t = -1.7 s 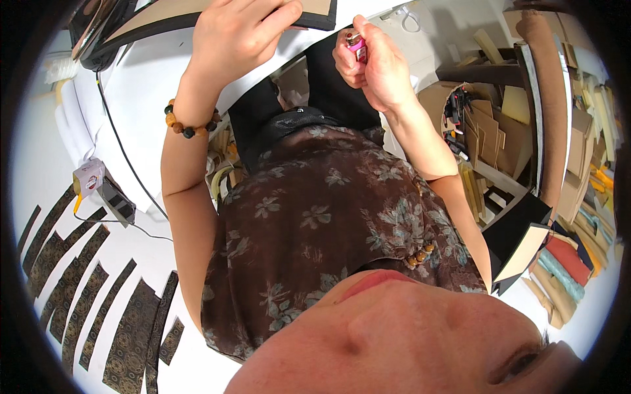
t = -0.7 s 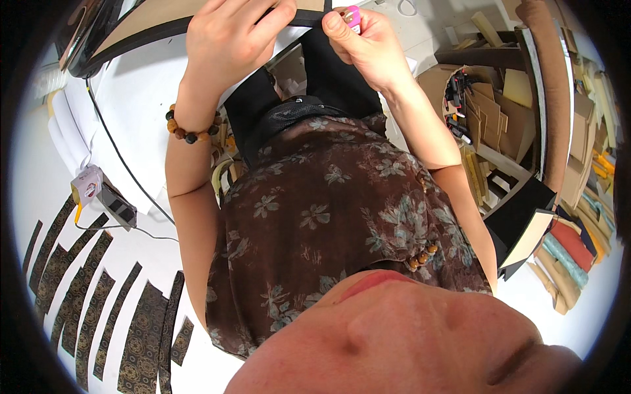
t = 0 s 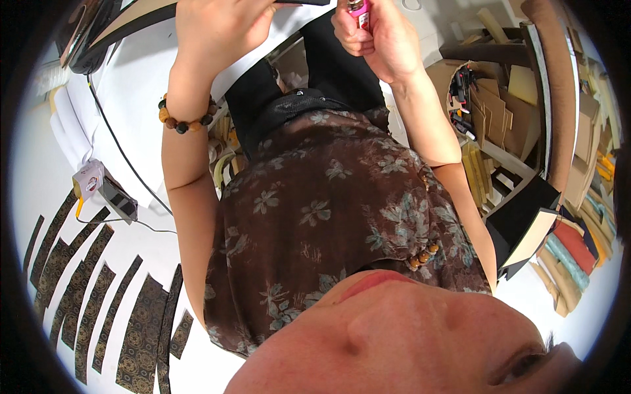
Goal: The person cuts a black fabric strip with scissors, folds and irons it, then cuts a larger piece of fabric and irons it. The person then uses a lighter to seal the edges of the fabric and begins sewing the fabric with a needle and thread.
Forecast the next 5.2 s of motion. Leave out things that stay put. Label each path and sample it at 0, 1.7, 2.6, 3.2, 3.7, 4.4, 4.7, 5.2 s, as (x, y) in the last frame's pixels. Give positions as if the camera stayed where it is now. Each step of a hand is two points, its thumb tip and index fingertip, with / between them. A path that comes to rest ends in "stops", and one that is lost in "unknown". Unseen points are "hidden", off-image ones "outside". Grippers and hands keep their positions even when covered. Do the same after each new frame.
tan panel with black fabric border: (148, 14) (99, 36) (115, 28) (210, 47) (193, 67) (103, 185) (83, 219) (70, 215)
pink lighter: (359, 11) hidden hidden (371, 4) (321, 25) (237, 28) hidden hidden
left hand: (266, 1)/outside outside outside (224, 122)/(236, 94) (241, 80)/(256, 34) (129, 123)/(121, 117) (107, 125)/(97, 116) (110, 96)/(91, 102)
right hand: outside/(358, 30) outside/(366, 1) outside/(345, 1) (356, 5)/(356, 18) (318, 4)/(298, 32) (205, 2)/(232, 48) (163, 47)/(150, 33) (138, 62)/(121, 43)

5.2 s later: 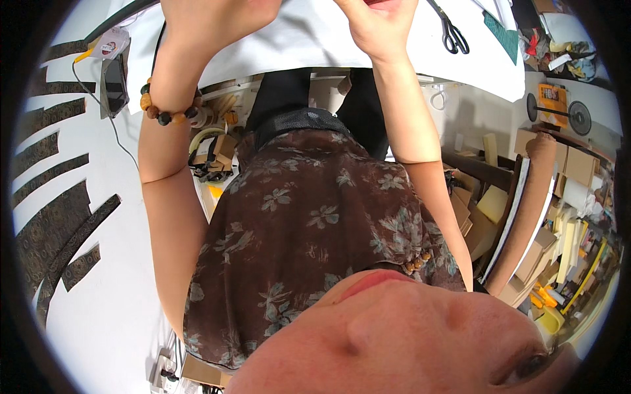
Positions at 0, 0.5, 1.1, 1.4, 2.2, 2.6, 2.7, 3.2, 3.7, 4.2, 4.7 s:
tan panel with black fabric border: (123, 14) (125, 4) outside outside (235, 15) (238, 19) (240, 19) (244, 24) (257, 31) (268, 43) (268, 39)
pink lighter: hidden hidden hidden hidden (375, 78) (374, 82) (373, 82) (391, 78) (388, 90) (373, 104) (372, 103)
left hand: outside outside outside outside (330, 60)/(327, 29) (325, 55)/(332, 31) (326, 56)/(332, 32) (331, 58)/(332, 35) (339, 65)/(340, 44) (335, 76)/(339, 55) (335, 76)/(338, 55)
right hand: outside outside outside outside (382, 51)/(354, 92) (382, 59)/(365, 93) (381, 60)/(364, 91) (353, 69)/(353, 61) (404, 66)/(375, 97) (383, 86)/(365, 113) (381, 83)/(362, 112)

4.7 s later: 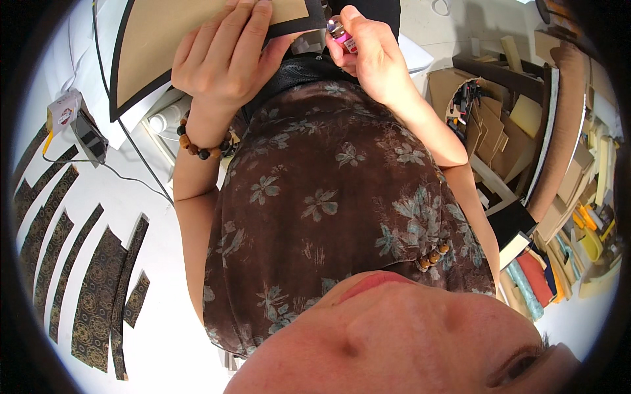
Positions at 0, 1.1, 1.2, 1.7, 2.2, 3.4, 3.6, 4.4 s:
tan panel with black fabric border: (173, 34) (59, 77) (55, 75) (62, 70) (74, 60) (204, 10) (192, 4) (154, 25)
pink lighter: (343, 38) hidden hidden outside (552, 8) outside outside outside
left hand: (280, 24)/outside outside outside outside outside (251, 79)/(237, 63) (224, 90)/(204, 85) (134, 22)/(153, 17)
right hand: (345, 10)/(336, 52) outside unknown

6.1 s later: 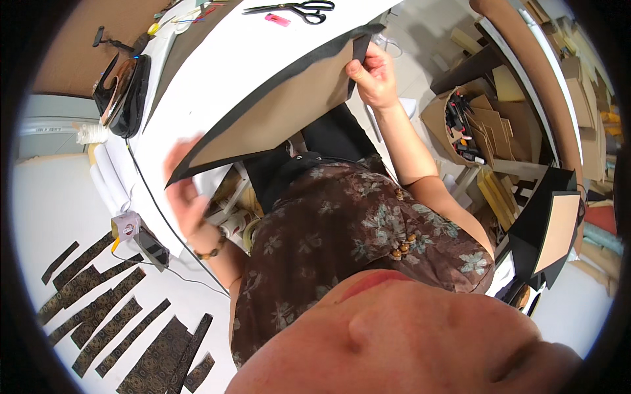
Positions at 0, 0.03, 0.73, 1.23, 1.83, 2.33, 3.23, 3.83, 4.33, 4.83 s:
tan panel with black fabric border: (281, 110) (282, 110) (251, 177) (231, 201) (228, 208) (240, 209) (248, 206) (257, 208) stops
left hand: (189, 181)/(171, 144) (179, 187)/(158, 142) (260, 103)/(288, 121) (245, 109)/(273, 129) (242, 122)/(271, 139) (255, 122)/(280, 135) (272, 117)/(288, 134) (283, 134)/(293, 145) (297, 133)/(301, 137) (288, 124)/(294, 137)
right hand: (348, 66)/(339, 52) (347, 70)/(341, 58) (276, 129)/(264, 108) (326, 1)/outside (292, 115)/(284, 90) (295, 142)/(277, 151) (282, 141)/(303, 159) (292, 148)/(309, 164) (303, 143)/(312, 157) (289, 149)/(309, 166)

